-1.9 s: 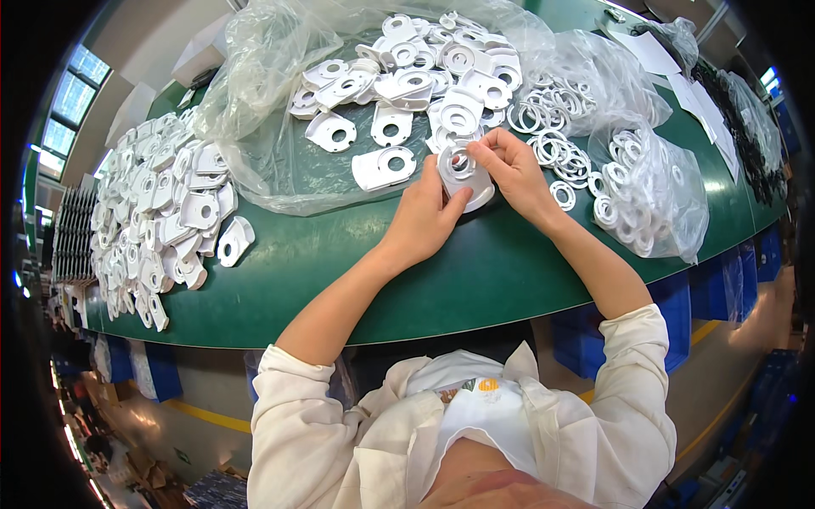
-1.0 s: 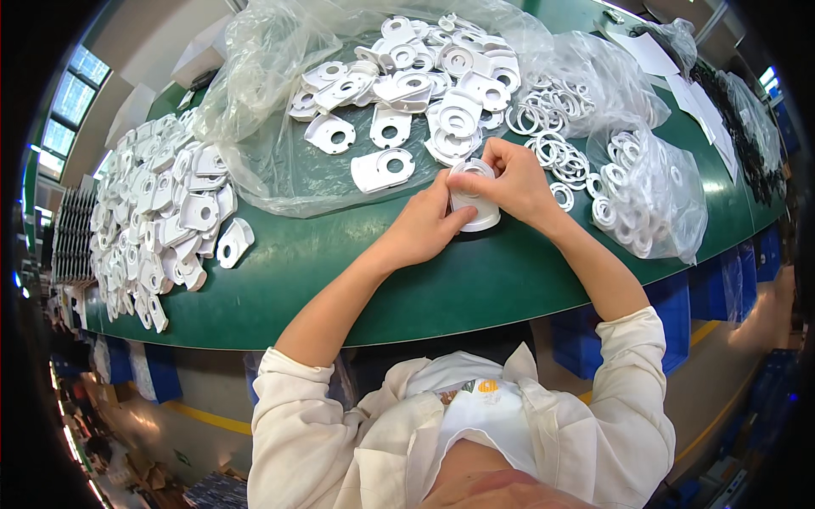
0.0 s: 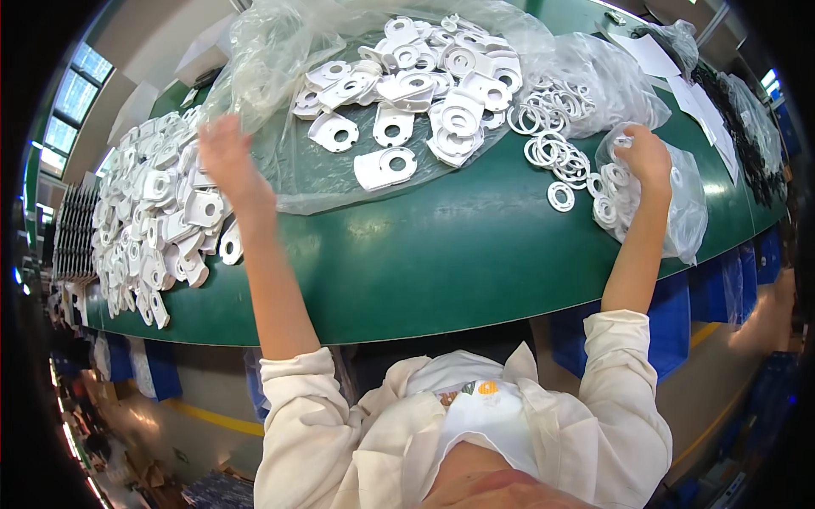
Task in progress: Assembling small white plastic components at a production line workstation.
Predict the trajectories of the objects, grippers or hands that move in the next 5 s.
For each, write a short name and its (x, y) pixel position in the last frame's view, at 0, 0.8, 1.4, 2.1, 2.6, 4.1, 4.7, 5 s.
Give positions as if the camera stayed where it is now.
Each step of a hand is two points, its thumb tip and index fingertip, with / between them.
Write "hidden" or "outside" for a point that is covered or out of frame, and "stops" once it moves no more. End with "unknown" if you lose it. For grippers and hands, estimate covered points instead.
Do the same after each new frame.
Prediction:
white plastic housing with round hole: (385, 168) (458, 188) (451, 181) (459, 186) (468, 196) (458, 161) (471, 189) (464, 188)
flat white plastic ring: (623, 144) (462, 176) (453, 166) hidden hidden hidden hidden hidden
thin white plastic ring: hidden hidden (545, 150) (468, 173) (475, 182) hidden hidden hidden
left hand: (219, 126)/(208, 130) (444, 156)/(470, 166) (446, 154)/(460, 164) (461, 202)/(468, 169) (468, 208)/(481, 173) (439, 158)/(441, 153) (446, 170)/(444, 176) (446, 165)/(444, 168)
right hand: (620, 150)/(628, 136) (474, 159)/(464, 141) (544, 155)/(552, 149) (479, 164)/(466, 158) (473, 177)/(464, 168) (478, 142)/(470, 143) (468, 169)/(465, 166) (465, 167)/(466, 166)

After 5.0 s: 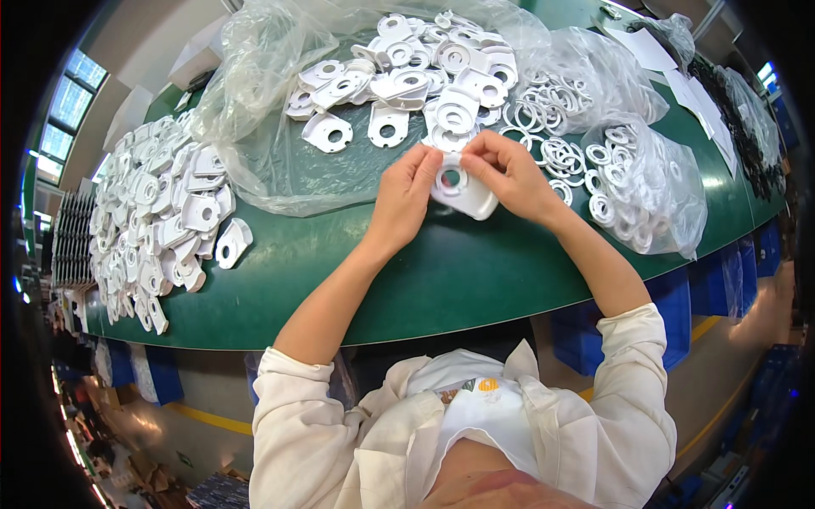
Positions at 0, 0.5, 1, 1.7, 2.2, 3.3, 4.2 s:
white plastic housing with round hole: hidden hidden hidden hidden hidden (483, 171) (446, 172)
flat white plastic ring: (559, 192) (559, 192) (560, 194) (506, 164) (508, 126) (518, 156) (448, 156)
left hand: (444, 163)/(441, 166) (459, 197)/(450, 166) (188, 137)/(191, 131) (438, 149)/(415, 143) (426, 139)/(404, 137) (482, 205)/(476, 183) (445, 159)/(461, 158)
right hand: (463, 164)/(464, 164) (464, 171)/(472, 159) (564, 191)/(557, 175) (513, 162)/(517, 153) (516, 122)/(514, 107) (523, 151)/(522, 143) (520, 150)/(530, 144)

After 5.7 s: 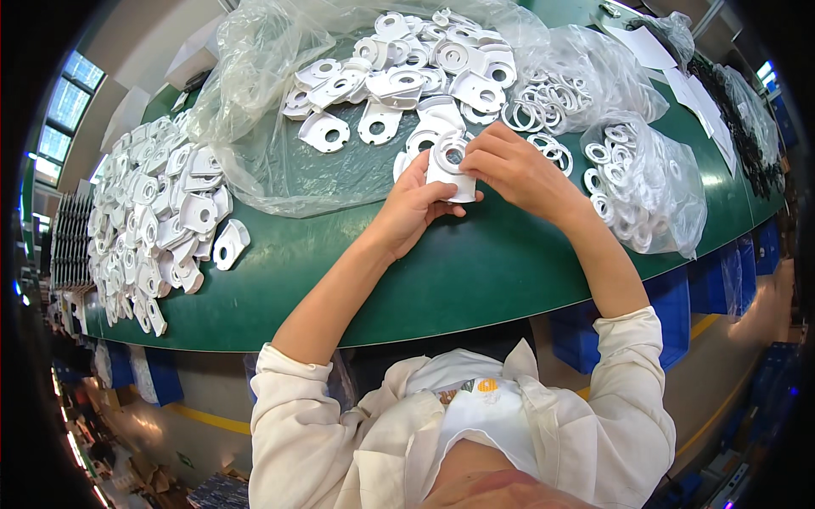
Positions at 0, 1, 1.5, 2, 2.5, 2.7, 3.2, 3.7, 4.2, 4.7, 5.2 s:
white plastic housing with round hole: (451, 169) (483, 169) (476, 180) (476, 137) (501, 167) (500, 170) (491, 176) (496, 166) (493, 158) (489, 149) (186, 85)
left hand: (453, 185)/(456, 153) (487, 170)/(480, 163) (467, 164)/(459, 176) (451, 133)/(446, 126) (475, 154)/(481, 173) (475, 158)/(478, 168) (463, 155)/(458, 166) (470, 156)/(458, 158) (481, 181)/(463, 160) (481, 169)/(470, 156) (196, 98)/(198, 110)
right hand: (474, 178)/(472, 167) (500, 133)/(492, 131) (488, 148)/(489, 149) (510, 111)/(498, 116) (496, 130)/(496, 140) (491, 136)/(493, 147) (483, 142)/(481, 148) (492, 132)/(491, 140) (495, 132)/(499, 130) (502, 122)/(506, 135) (487, 135)/(489, 149)

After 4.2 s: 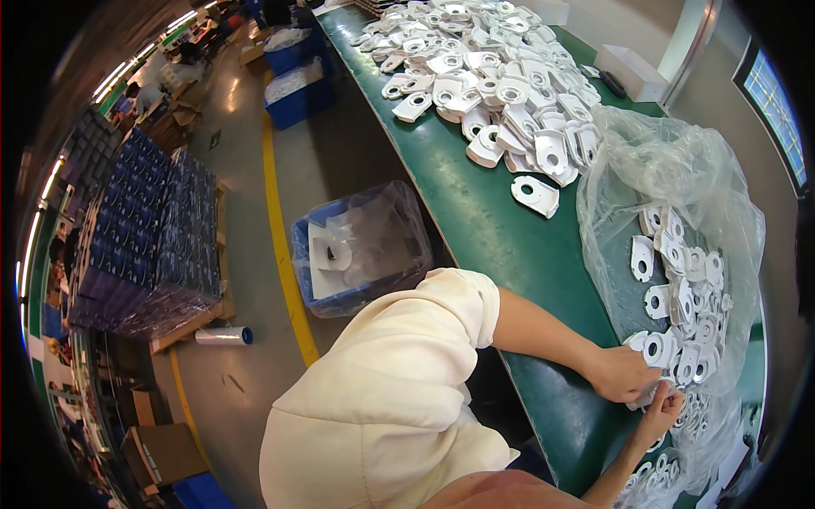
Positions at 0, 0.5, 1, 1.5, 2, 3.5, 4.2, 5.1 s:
white plastic housing with round hole: (647, 394) (653, 389) (643, 106) hidden hidden hidden hidden hidden
large clear bag of white housings: (672, 255) (672, 255) (672, 255) (672, 255) (690, 273) (737, 352) (668, 255) (718, 322)
left hand: (635, 395)/(644, 376) (646, 393)/(647, 379) (636, 122)/(622, 121) (544, 54)/(517, 36) (683, 137)/(662, 116) (706, 250)/(722, 205) (618, 340)/(663, 314) (640, 352)/(669, 347)
right hand: (662, 386)/(662, 388) (671, 388)/(661, 394) (662, 383)/(649, 387) (659, 384)/(647, 389) (639, 385)/(636, 389) (654, 379)/(667, 371) (722, 337)/(728, 348) (718, 401)/(720, 397)

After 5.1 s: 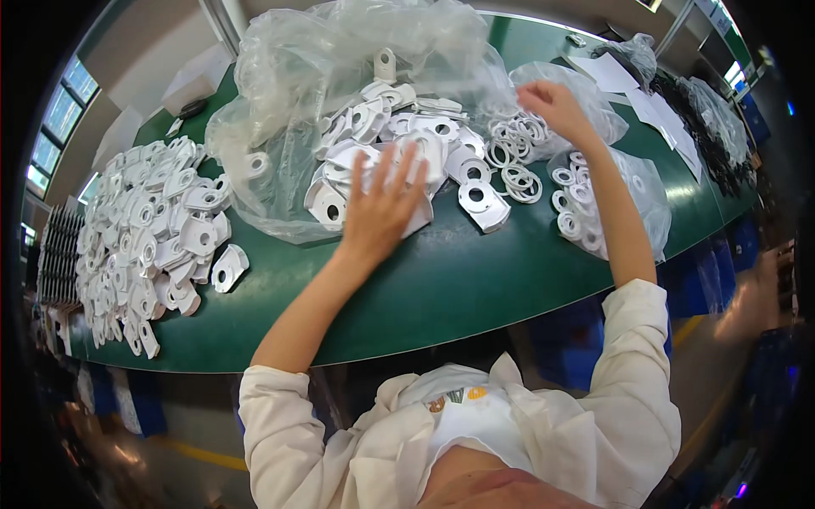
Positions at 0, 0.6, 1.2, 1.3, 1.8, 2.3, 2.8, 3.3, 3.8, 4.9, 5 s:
white plastic housing with round hole: hidden (411, 159) (411, 159) (411, 159) (411, 159) (402, 155) (421, 169) (420, 197) (408, 186) (418, 190) (417, 190)
flat white plastic ring: hidden hidden hidden hidden hidden (503, 148) (432, 163) (416, 187) (400, 178) hidden hidden
small clear bag of flat white rings: (614, 204) (614, 204) (591, 179) (588, 182) (589, 189) stops
left hand: (413, 196)/(417, 162) (502, 246)/(515, 208) (460, 221)/(467, 215) (463, 218)/(465, 215) (462, 213)/(469, 188) (393, 184)/(396, 159) (415, 213)/(427, 193) (414, 191)/(426, 186) (396, 181)/(408, 173) (427, 210)/(422, 179) (426, 208)/(421, 178)
right hand: (521, 97)/(519, 92) (642, 174)/(658, 171) (631, 109)/(621, 110) (638, 111)/(629, 111) (633, 144)/(647, 131) (500, 169)/(493, 147) (433, 173)/(428, 146) (431, 192)/(419, 167) (486, 154)/(497, 157) (434, 174)/(430, 170) (433, 178)/(430, 173)

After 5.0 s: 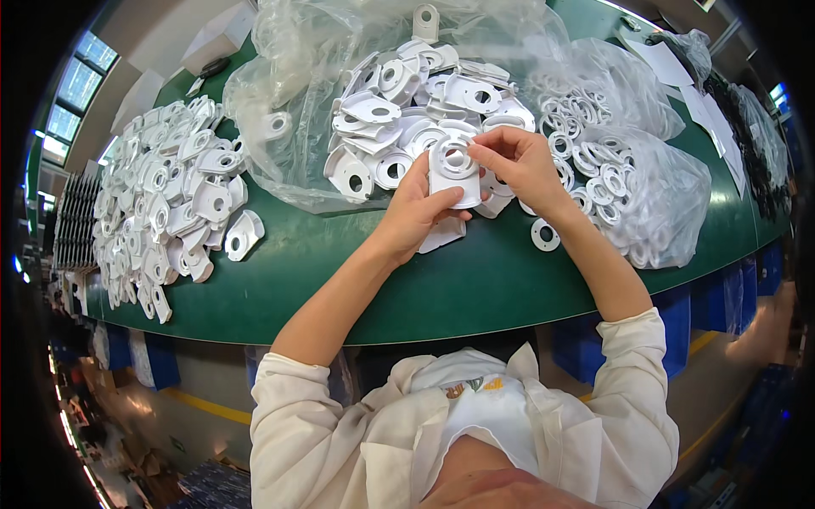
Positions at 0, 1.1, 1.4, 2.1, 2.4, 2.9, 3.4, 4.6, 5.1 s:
white plastic housing with round hole: (453, 173) (457, 206) (458, 162) (470, 198) (455, 164) (470, 174) (459, 173) hidden hidden
white plastic housing with round hole: (443, 232) (443, 232) (443, 232) (443, 232) (443, 232) (443, 232) (443, 232) (443, 232) (426, 227)
left hand: (462, 187)/(459, 152) (447, 176)/(443, 184) (439, 159)/(443, 157) (444, 170)/(434, 185) (447, 166)/(437, 161) (462, 194)/(449, 150) (452, 184)/(455, 147) (194, 135)/(185, 133) (421, 258)/(418, 221)
right hand: (473, 153)/(470, 146) (468, 172)/(471, 171) (479, 142)/(465, 143) (466, 172)/(467, 173) (468, 153)/(464, 159) (469, 157)/(479, 164) (468, 154)/(466, 152) (528, 117)/(527, 106) (540, 212)/(541, 181)

